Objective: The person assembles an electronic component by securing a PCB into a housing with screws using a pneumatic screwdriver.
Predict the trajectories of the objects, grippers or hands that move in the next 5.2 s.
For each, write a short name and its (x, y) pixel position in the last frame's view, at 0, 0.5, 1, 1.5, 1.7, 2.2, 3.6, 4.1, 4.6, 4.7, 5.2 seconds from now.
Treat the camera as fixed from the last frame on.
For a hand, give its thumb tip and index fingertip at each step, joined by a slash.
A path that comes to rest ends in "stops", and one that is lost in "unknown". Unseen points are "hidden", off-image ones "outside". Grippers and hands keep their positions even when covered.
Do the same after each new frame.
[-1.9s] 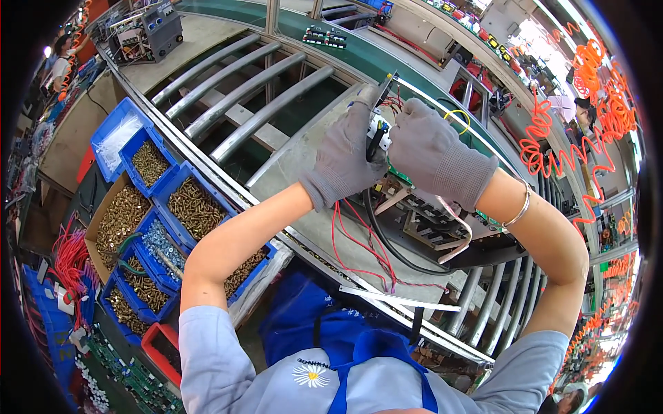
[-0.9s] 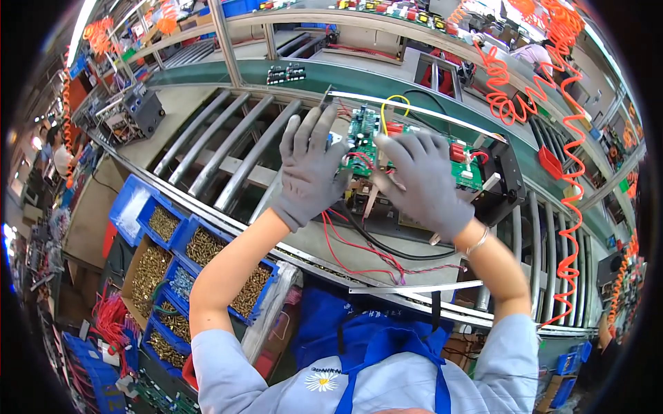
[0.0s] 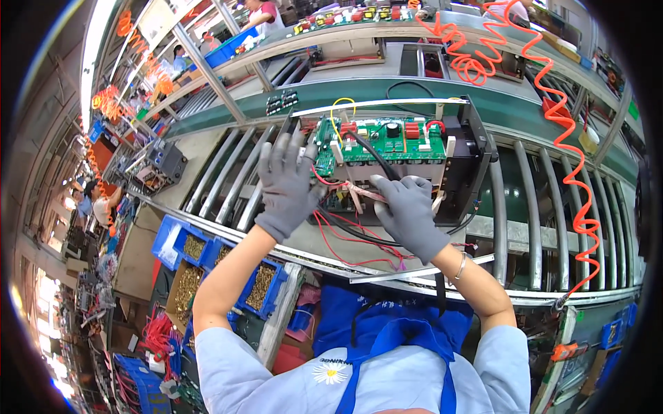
white sleeved wire: (371, 195) (380, 155) (420, 211) (460, 129) (466, 131) (452, 145) stops
twisted red and black wire: (437, 252) (437, 252) (437, 252) (437, 252) (437, 252) hidden (407, 243) (411, 234) (398, 243) (399, 242) (311, 250)
left hand: (321, 179)/(311, 151) (328, 137)/(335, 128) (404, 214)/(424, 192) (443, 130)/(453, 116) (448, 136)/(450, 131) (435, 174)/(431, 134) (384, 216)/(399, 217) (361, 232)/(369, 223) (404, 227)/(413, 221) (410, 230)/(417, 224) (356, 209)/(358, 206)
right hand: (380, 204)/(375, 178) (395, 168)/(391, 154) (425, 239)/(428, 231) (474, 151)/(476, 138) (483, 148)/(482, 136) (494, 189)/(499, 162) (405, 245)/(407, 228) (442, 244)/(444, 232) (425, 239)/(422, 232) (423, 241)/(418, 233) (401, 212)/(399, 207)

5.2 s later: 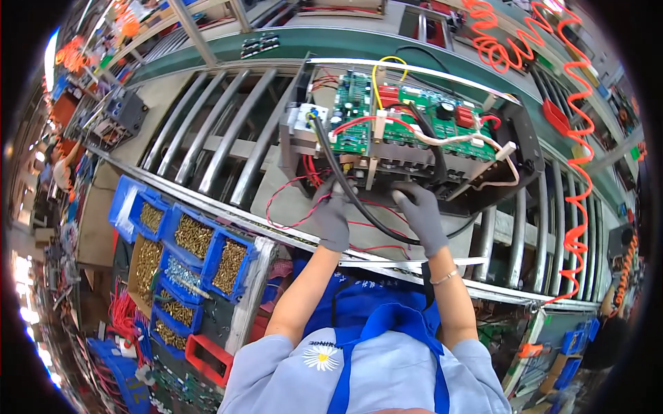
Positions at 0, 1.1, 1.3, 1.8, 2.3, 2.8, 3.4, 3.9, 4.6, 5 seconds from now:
twisted red and black wire: (285, 225) (476, 212) (486, 215) (454, 235) (477, 193) (477, 190) (475, 190) (473, 191) (457, 205) (457, 205)
left hand: (343, 184)/(345, 179) (367, 247)/(370, 239) (407, 253)/(411, 237) (453, 227)/(458, 210) (454, 139)/(460, 129) (455, 160)/(466, 150) (455, 161)/(465, 152) (457, 161)/(466, 152) (324, 191)/(317, 174) (316, 226)/(304, 212)
right hand: (395, 194)/(392, 187) (547, 263)/(550, 260) (574, 268)/(578, 251) (468, 224)/(463, 208) (498, 124)/(502, 124) (491, 129)/(493, 128) (488, 127)/(493, 124) (485, 125)/(493, 124) (479, 127)/(486, 125) (434, 262)/(441, 253)

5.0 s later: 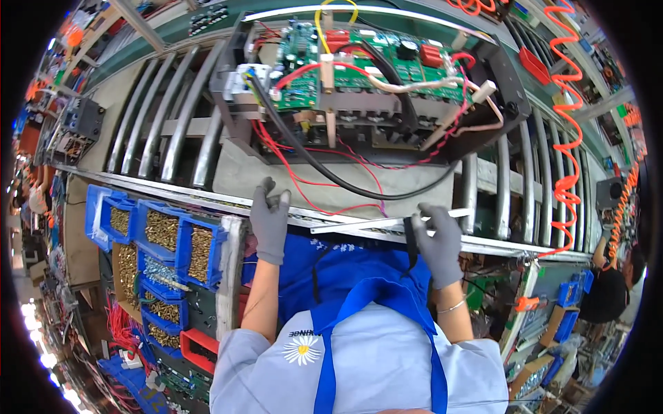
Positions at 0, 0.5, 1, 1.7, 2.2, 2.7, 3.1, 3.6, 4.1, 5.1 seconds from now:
long silver metal bar: (392, 221) (390, 222) (377, 225) (412, 229) (474, 160) (360, 109) (352, 74) (345, 70) (375, 68) (366, 67)
thick black cable: (347, 186) (347, 186) (347, 186) (347, 186) (347, 186) (340, 190) (336, 193) (342, 204) stops
left hand: (284, 193)/(270, 180) (324, 225)/(313, 208) (317, 231)/(316, 226) (351, 222)/(365, 218) (341, 244)/(346, 240) (306, 146)/(303, 142) (302, 151)/(298, 146) (302, 145)/(284, 154) (375, 80)/(377, 58) (374, 82)/(363, 58)
right hand: (415, 219)/(422, 208) (412, 239)/(413, 226) (403, 229)/(402, 200) (457, 260)/(461, 242) (493, 235)/(477, 226) (452, 163)/(449, 141) (464, 108)/(460, 89) (451, 94)/(445, 76) (438, 86)/(435, 59) (367, 23)/(368, 7)

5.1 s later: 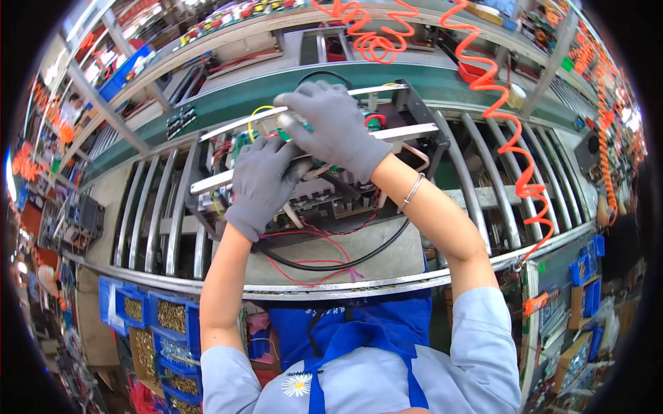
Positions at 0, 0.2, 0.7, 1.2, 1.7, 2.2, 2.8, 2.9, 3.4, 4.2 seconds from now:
left hand: (310, 169)/(298, 151) (325, 180)/(304, 145) (182, 320)/(176, 308) (176, 311)/(175, 308) (150, 300)/(155, 293) (276, 95)/(281, 93) (293, 110)/(298, 107) (295, 111)/(300, 109) (308, 117)/(313, 114) (302, 108)/(315, 106)
right hand: (291, 122)/(292, 105) (313, 103)/(302, 89) (318, 90)/(307, 78) (324, 87)/(315, 77) (329, 89)/(318, 80) (297, 124)/(297, 98) (297, 128)/(305, 117) (299, 130)/(310, 121) (394, 130)/(399, 126) (414, 147)/(424, 148)

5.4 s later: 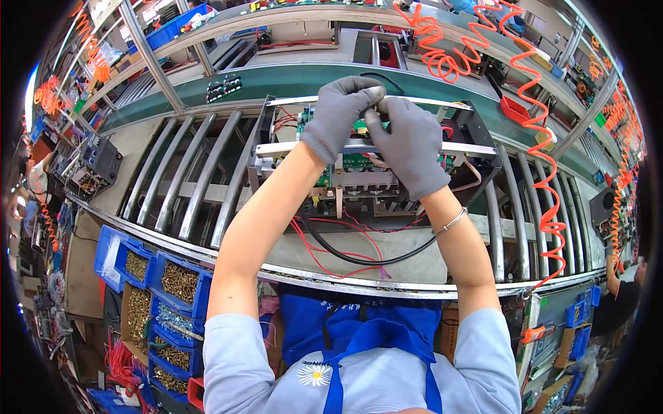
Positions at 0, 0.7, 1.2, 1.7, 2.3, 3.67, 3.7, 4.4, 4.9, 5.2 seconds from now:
pneumatic screwdriver: hidden hidden hidden hidden hidden (476, 258) (478, 253) (439, 251) (444, 259) (449, 270)
left hand: (378, 89)/(381, 86) (317, 180)/(328, 132) (322, 177)/(331, 133) (320, 175)/(330, 130) (321, 182)/(317, 124) (186, 358)/(182, 357) (188, 368)/(183, 368) (207, 400)/(207, 398) (208, 397)/(207, 394) (203, 395)/(204, 396)
right hand: (371, 111)/(384, 111) (372, 114)/(382, 109) (346, 165)/(357, 158) (346, 150)/(358, 131) (503, 291)/(532, 284) (479, 243)/(476, 225) (471, 243)/(467, 228) (414, 260)/(417, 236) (415, 262)/(420, 247) (420, 270)/(427, 256)

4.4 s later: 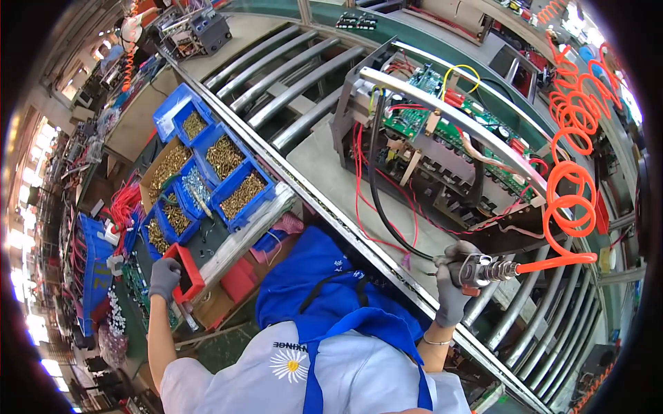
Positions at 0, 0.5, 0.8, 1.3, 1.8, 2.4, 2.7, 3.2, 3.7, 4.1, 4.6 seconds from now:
long silver metal bar: (468, 122) (468, 122) (468, 122) (468, 122) (468, 122) (468, 122) (468, 122) (469, 135) stops
pneumatic screwdriver: (468, 271) (467, 283) (464, 295) (456, 278) (515, 359) (539, 375) (574, 375) hidden hidden (634, 175) (632, 173)
left hand: (176, 272)/(177, 270) (178, 270)/(180, 267) (175, 265)/(175, 267) (167, 245)/(168, 240) (433, 249)/(436, 257) (473, 243)/(471, 262) (527, 235)/(515, 260) (555, 239)/(552, 200) (553, 242)/(549, 206) stops
right hand: (442, 264)/(459, 243) (441, 266)/(455, 255) (440, 277)/(456, 267) (433, 264)/(445, 254) (499, 348)/(526, 335) (524, 376)/(552, 358) unknown

